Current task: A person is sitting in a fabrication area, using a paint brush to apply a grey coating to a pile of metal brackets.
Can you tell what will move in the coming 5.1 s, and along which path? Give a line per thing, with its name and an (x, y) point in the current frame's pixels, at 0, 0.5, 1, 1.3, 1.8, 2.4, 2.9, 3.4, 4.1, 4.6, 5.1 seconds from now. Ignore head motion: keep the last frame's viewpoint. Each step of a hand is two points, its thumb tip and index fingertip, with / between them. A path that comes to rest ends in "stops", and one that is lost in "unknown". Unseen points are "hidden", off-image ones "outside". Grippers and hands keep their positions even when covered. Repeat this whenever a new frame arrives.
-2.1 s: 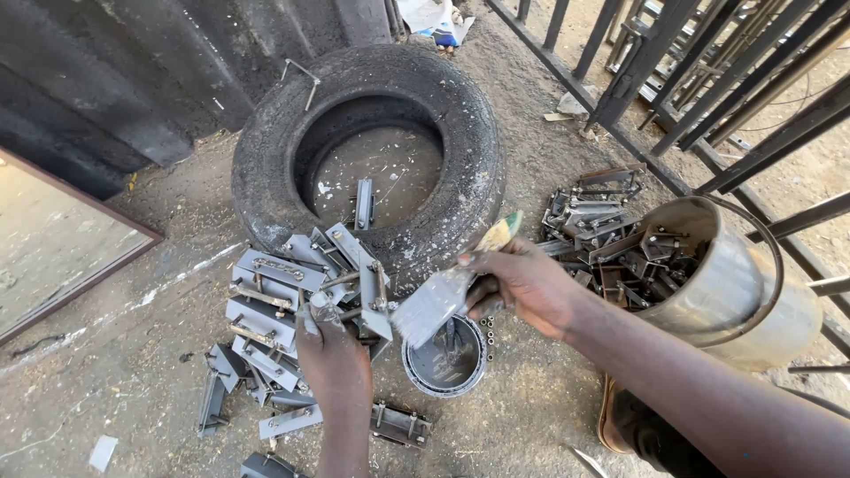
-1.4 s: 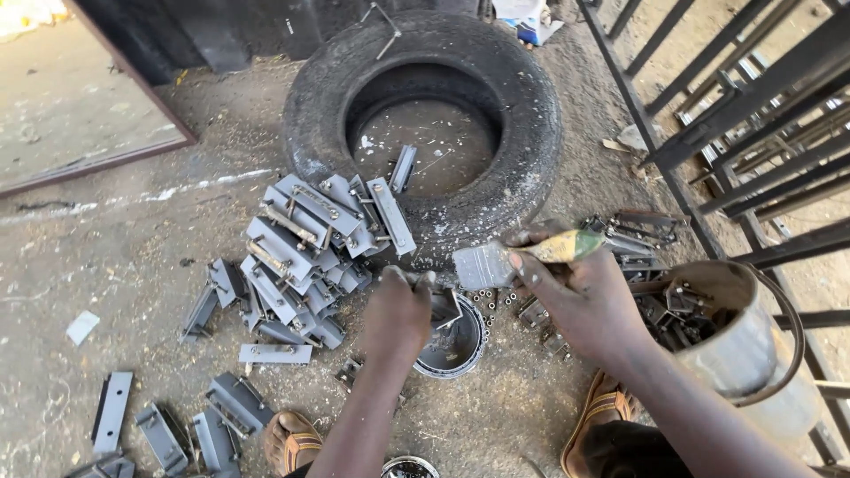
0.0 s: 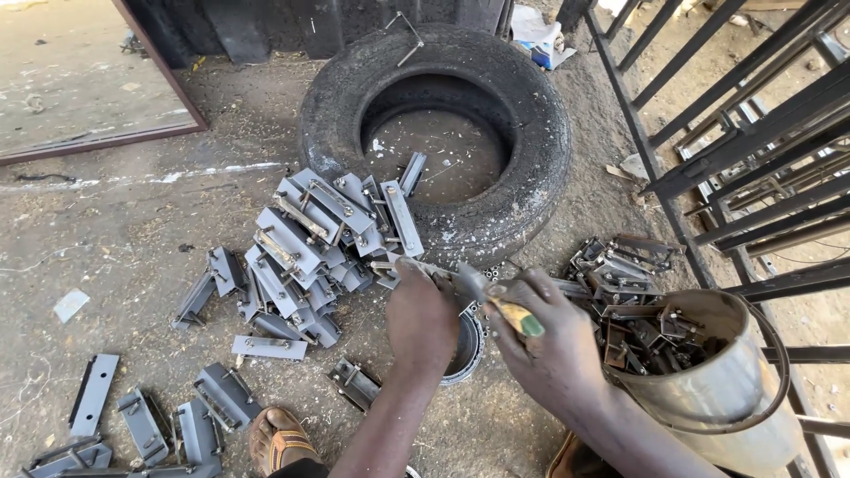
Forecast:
paint brush with green-tipped handle: (497, 303) (503, 291) (537, 263) (531, 263) (540, 255) (566, 245) (494, 295) (517, 278) (625, 211) (567, 228) (554, 246)
grey painted metal bracket: (428, 275) (425, 270) (430, 260) (416, 256) (413, 261) (419, 260) (414, 259) (428, 270) (460, 262) (427, 270) (425, 279)
left hand: (437, 280)/(407, 262) (451, 282)/(421, 267) (462, 287)/(436, 274) (435, 271)/(409, 260) (404, 273)/(391, 261) (423, 268)/(405, 255) (428, 275)/(413, 269) (442, 277)/(414, 263) (422, 248)/(425, 266) (378, 261)/(387, 236) (384, 256)/(397, 238)
right hand: (495, 313)/(495, 300) (497, 308)/(498, 295) (557, 264)/(551, 252) (534, 262)/(531, 253) (552, 253)/(551, 246) (567, 245)/(563, 234) (494, 307)/(492, 293) (515, 291)/(519, 269) (653, 211)/(648, 203) (593, 220)/(584, 218) (558, 258)/(550, 241)

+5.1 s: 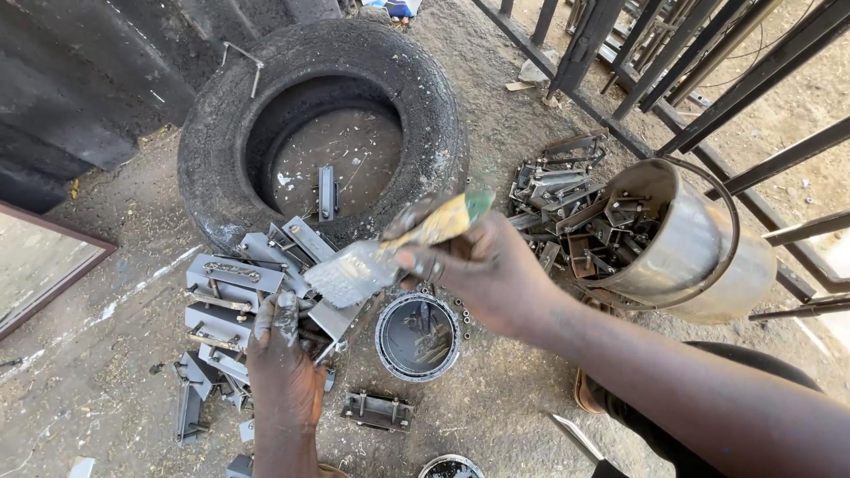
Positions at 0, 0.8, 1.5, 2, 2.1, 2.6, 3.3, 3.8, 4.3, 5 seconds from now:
paint brush with green-tipped handle: (396, 250) (413, 223) (416, 204) (426, 199) (422, 212) (388, 264) (357, 336) (377, 390) (255, 412) (548, 289)
grey painted metal bracket: (339, 313) (322, 313) (306, 310) (311, 311) (309, 315) (338, 332) (340, 345) (372, 401) (257, 426) (256, 431)
left hand: (285, 315)/(290, 291) (277, 325)/(285, 304) (258, 323)/(266, 302) (248, 327)/(263, 305) (245, 321)/(262, 297) (274, 351)/(294, 344) (287, 379)/(291, 378) (311, 393)/(300, 395) (182, 405)/(216, 403) (307, 348)/(310, 340)
right hand: (405, 259)/(391, 246) (435, 216)/(416, 209) (429, 192)/(429, 192) (438, 187)/(444, 194) (428, 200)/(433, 203) (380, 300)/(395, 272) (363, 381)/(352, 325) (395, 367)/(400, 372) (269, 436)/(251, 395) (524, 300)/(548, 292)

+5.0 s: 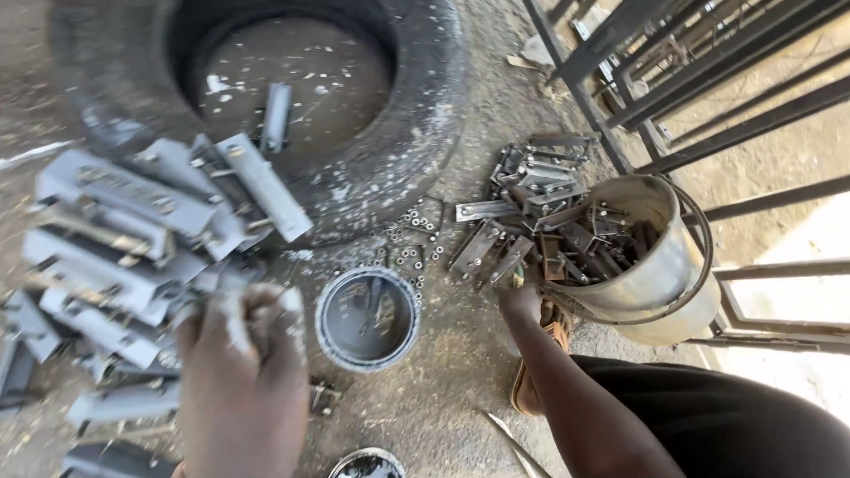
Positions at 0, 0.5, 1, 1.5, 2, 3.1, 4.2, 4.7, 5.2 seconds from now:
paint brush with green-tipped handle: (515, 281) (502, 292) (503, 291) (475, 302) (461, 309) (490, 289) (486, 262) (514, 250) (520, 295)
unpainted metal bracket with bolts: (510, 262) (503, 269) (414, 254) (403, 275) (389, 285) (399, 283) (355, 308) (378, 306) (465, 272)
left hand: (275, 316)/(275, 304) (349, 285)/(342, 288) (385, 280)/(372, 262) (371, 257)/(412, 269) (420, 283)/(365, 261) (411, 284)/(333, 264) (338, 278)/(371, 265) (359, 274)/(379, 273) (402, 270)/(415, 249)
right hand: (491, 289)/(513, 285) (492, 278)/(514, 289) (450, 285)/(435, 260) (413, 309)/(429, 252) (414, 329)/(435, 244) (438, 296)/(421, 279) (477, 285)/(428, 267) (505, 277)/(462, 267) (474, 293)/(478, 266)

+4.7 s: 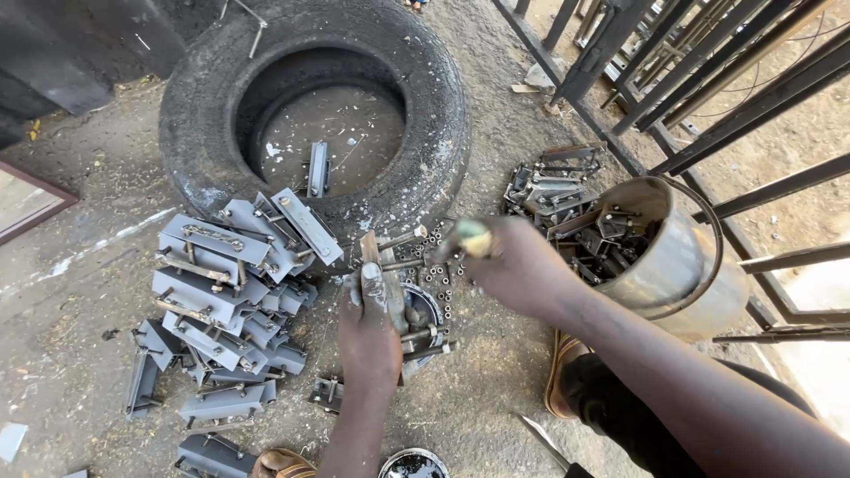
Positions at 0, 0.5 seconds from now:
paint brush with green-tipped handle: (478, 248) (500, 287)
unpainted metal bracket with bolts: (386, 303) (458, 273)
left hand: (365, 276)/(386, 277) (398, 271)/(419, 259)
right hand: (473, 270)/(439, 264) (457, 286)/(468, 267)

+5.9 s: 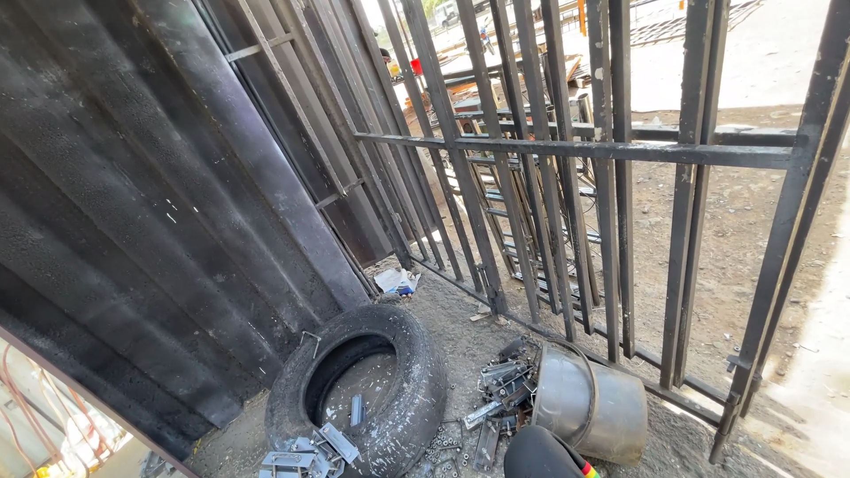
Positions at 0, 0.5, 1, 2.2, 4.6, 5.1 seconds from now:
paint brush with green-tipped handle: hidden hidden (399, 472) (411, 412) (423, 420) (397, 418)
unpainted metal bracket with bolts: hidden hidden outside (381, 458) (329, 409) (381, 451)

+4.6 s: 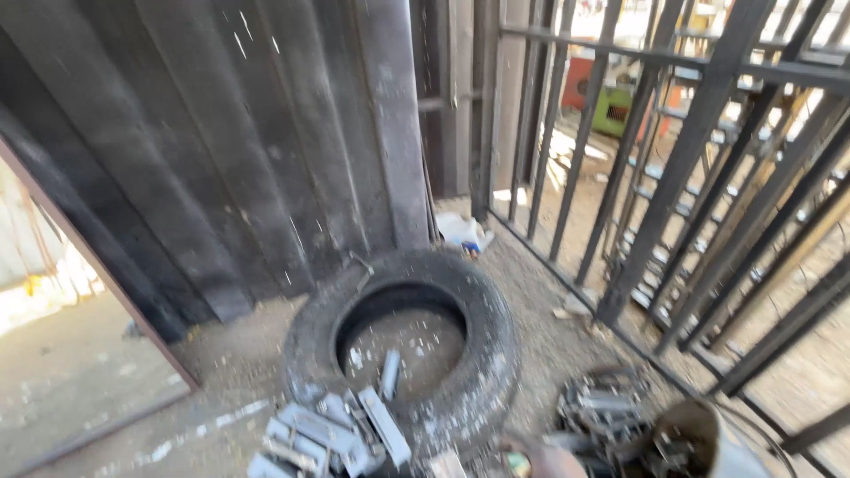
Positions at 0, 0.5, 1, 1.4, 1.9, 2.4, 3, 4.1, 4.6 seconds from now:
paint brush with green-tipped handle: (519, 466) outside outside outside outside outside outside outside outside
unpainted metal bracket with bolts: (449, 467) outside outside outside outside outside outside outside outside
left hand: (338, 383)/(302, 421) (450, 473)/outside (406, 467)/outside (400, 472)/outside (401, 467)/outside (403, 470)/outside (400, 467)/outside outside/(433, 473) outside/(434, 476)
right hand: (493, 455)/(490, 422) outside outside outside outside outside outside/(485, 477) outside/(492, 453) outside

